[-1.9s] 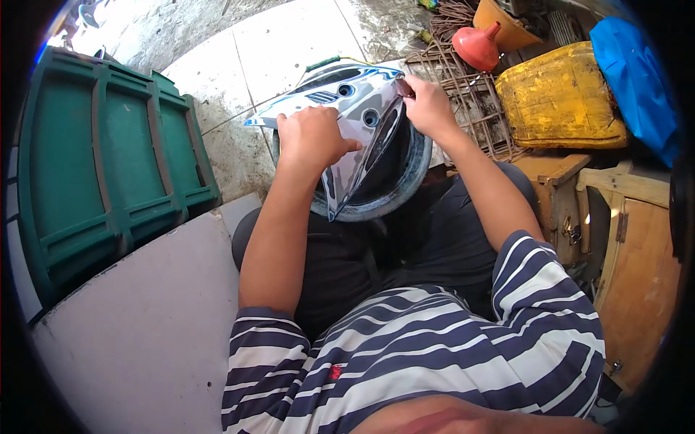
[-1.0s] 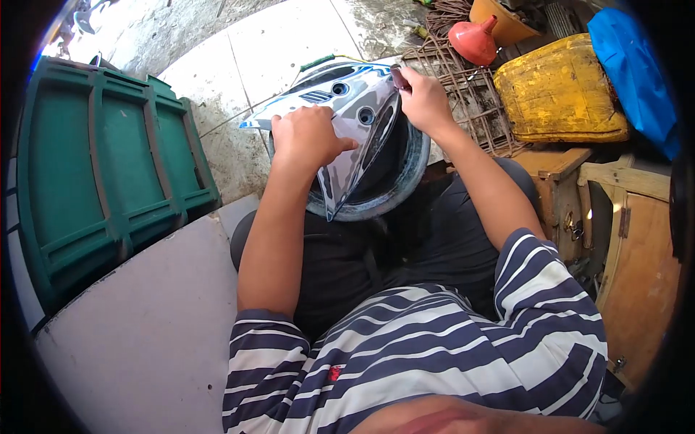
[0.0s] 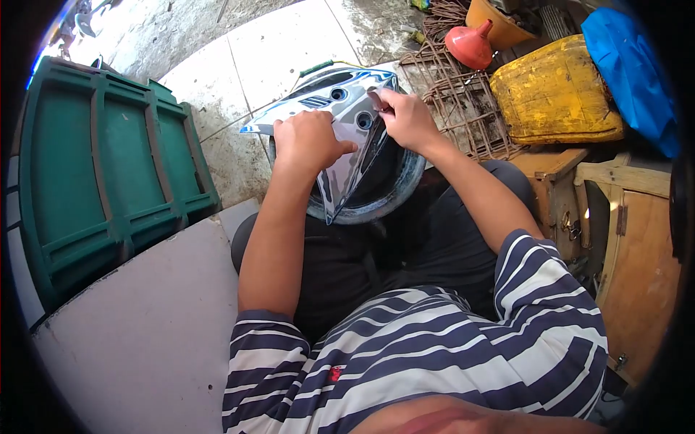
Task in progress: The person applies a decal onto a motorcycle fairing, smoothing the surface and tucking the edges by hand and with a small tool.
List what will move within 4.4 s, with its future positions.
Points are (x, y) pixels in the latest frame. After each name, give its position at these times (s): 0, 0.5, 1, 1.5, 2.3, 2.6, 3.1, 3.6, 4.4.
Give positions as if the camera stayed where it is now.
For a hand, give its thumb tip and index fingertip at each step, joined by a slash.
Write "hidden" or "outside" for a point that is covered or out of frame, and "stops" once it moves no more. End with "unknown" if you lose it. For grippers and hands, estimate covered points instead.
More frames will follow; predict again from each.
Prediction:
small folded piece of sandpaper: (377, 100) (396, 81) (382, 89) (375, 95) (381, 89) (381, 89) (384, 81) (371, 100) (391, 79)
right hand: (380, 109)/(381, 104) (396, 92)/(398, 86) (389, 99)/(388, 93) (389, 103)/(384, 97) (394, 99)/(387, 93) (395, 100)/(384, 93) (395, 90)/(390, 85) (387, 107)/(381, 104) (397, 90)/(396, 86)

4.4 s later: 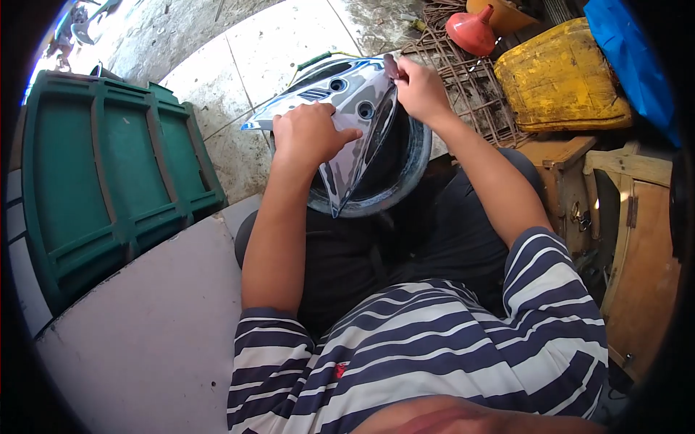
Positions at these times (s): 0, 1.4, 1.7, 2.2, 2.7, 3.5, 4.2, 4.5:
small folded piece of sandpaper: (391, 67) (372, 87) (372, 88) (386, 69) (366, 95) (383, 72) (375, 84) (375, 82)
right hand: (398, 79)/(396, 75) (384, 95)/(377, 90) (384, 95)/(383, 92) (396, 78)/(393, 75) (380, 102)/(375, 97) (391, 82)/(386, 77) (391, 91)/(385, 88) (389, 90)/(384, 86)

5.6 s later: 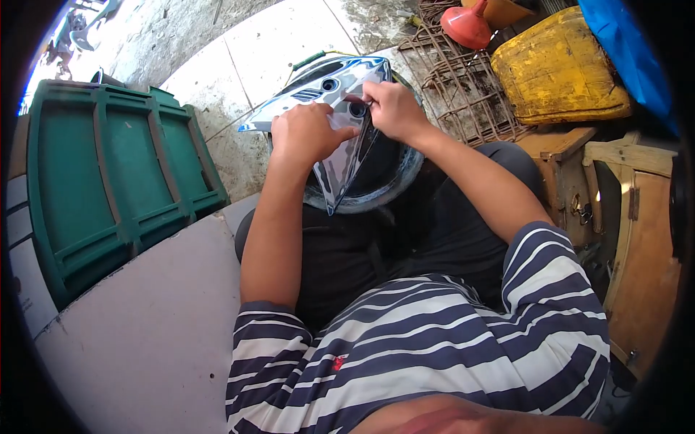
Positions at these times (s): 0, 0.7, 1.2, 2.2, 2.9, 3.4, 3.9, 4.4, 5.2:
small folded piece of sandpaper: (356, 99) (366, 79) (366, 85) (365, 87) (373, 74) (358, 97) (365, 83) (356, 101) (364, 87)
left hand: (358, 133)/(327, 115) (357, 134)/(325, 118) (356, 134)/(325, 117) (356, 133)/(325, 117) (356, 135)/(325, 117) (357, 133)/(326, 115) (355, 137)/(325, 117) (357, 136)/(328, 115) (330, 133)/(304, 118)
right hand: (376, 97)/(371, 94) (381, 88)/(377, 83) (382, 90)/(380, 85) (377, 92)/(372, 88) (386, 80)/(383, 75) (373, 98)/(367, 94) (381, 90)/(375, 85) (376, 96)/(367, 91) (380, 95)/(370, 89)

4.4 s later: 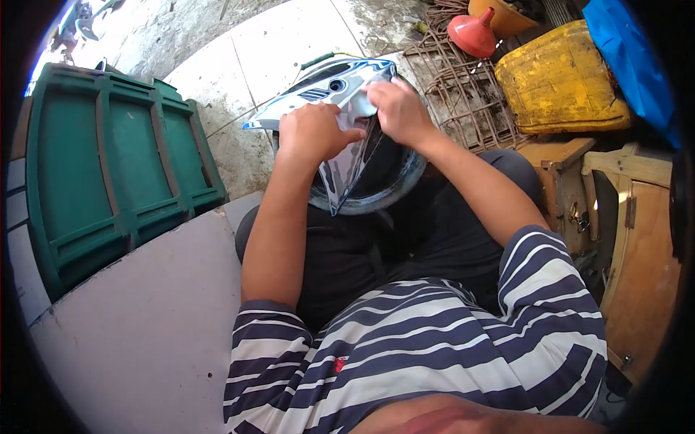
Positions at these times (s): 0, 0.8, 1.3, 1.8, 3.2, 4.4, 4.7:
small folded piece of sandpaper: (364, 103) (372, 90) (346, 132) (366, 101) (337, 135) (344, 129) (346, 132)
left hand: (364, 137)/(335, 115) (338, 134)/(311, 117) (328, 139)/(305, 111) (332, 143)/(308, 112) (316, 113)/(311, 107) (316, 112)/(318, 103) (317, 113)/(318, 100)
right hand: (384, 99)/(375, 94) (387, 99)/(378, 92) (367, 126)/(354, 121) (381, 101)/(382, 96) (358, 134)/(334, 124) (368, 117)/(348, 106) (363, 124)/(354, 119)

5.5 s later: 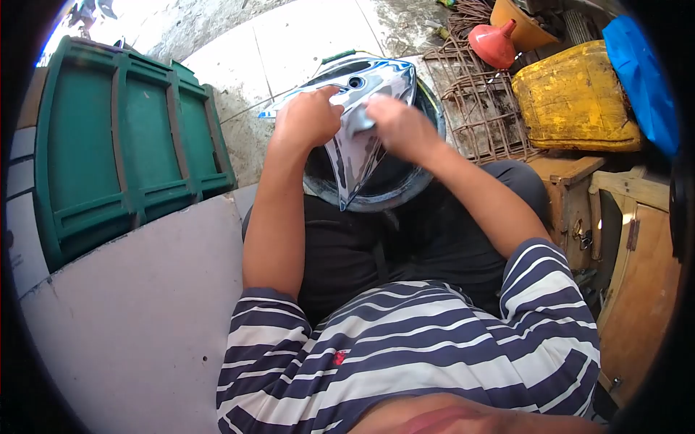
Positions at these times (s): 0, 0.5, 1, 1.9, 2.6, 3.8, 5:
small folded piece of sandpaper: (362, 120) (393, 81) (355, 120) (378, 90) (367, 101) (378, 85) (357, 102)
left hand: (338, 108)/(336, 93) (338, 107)/(333, 92) (338, 105)/(332, 90) (336, 106)/(330, 89) (341, 106)/(333, 92) (340, 106)/(335, 92) (318, 103)/(316, 92)
right hand: (380, 120)/(371, 114) (408, 88)/(402, 84) (376, 123)/(365, 113) (396, 97)/(384, 86) (388, 101)/(373, 89) (396, 91)/(384, 77) (377, 107)/(371, 96)

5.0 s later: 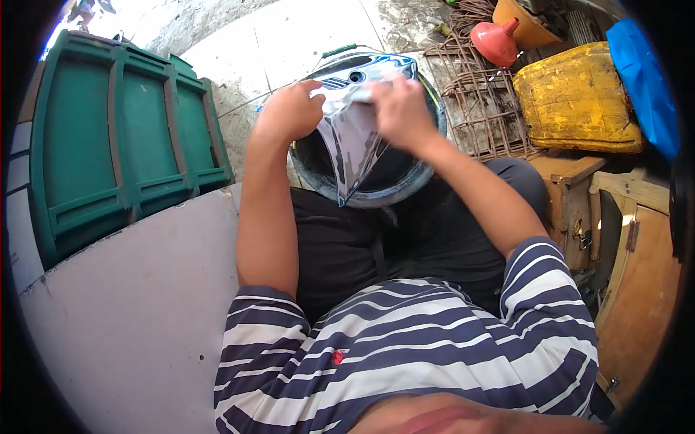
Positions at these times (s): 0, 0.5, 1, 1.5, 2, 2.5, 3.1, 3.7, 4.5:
small folded piece of sandpaper: (357, 97) (394, 71) (361, 92) (339, 119) (384, 73) (390, 70) (354, 93) (349, 96) (349, 97)
right hand: (378, 101)/(372, 91) (406, 75)/(401, 66) (376, 102)/(374, 90) (361, 126)/(346, 113) (392, 83)/(380, 73) (400, 82)/(389, 69) (384, 94)/(368, 81) (375, 100)/(358, 87) (376, 100)/(361, 87)

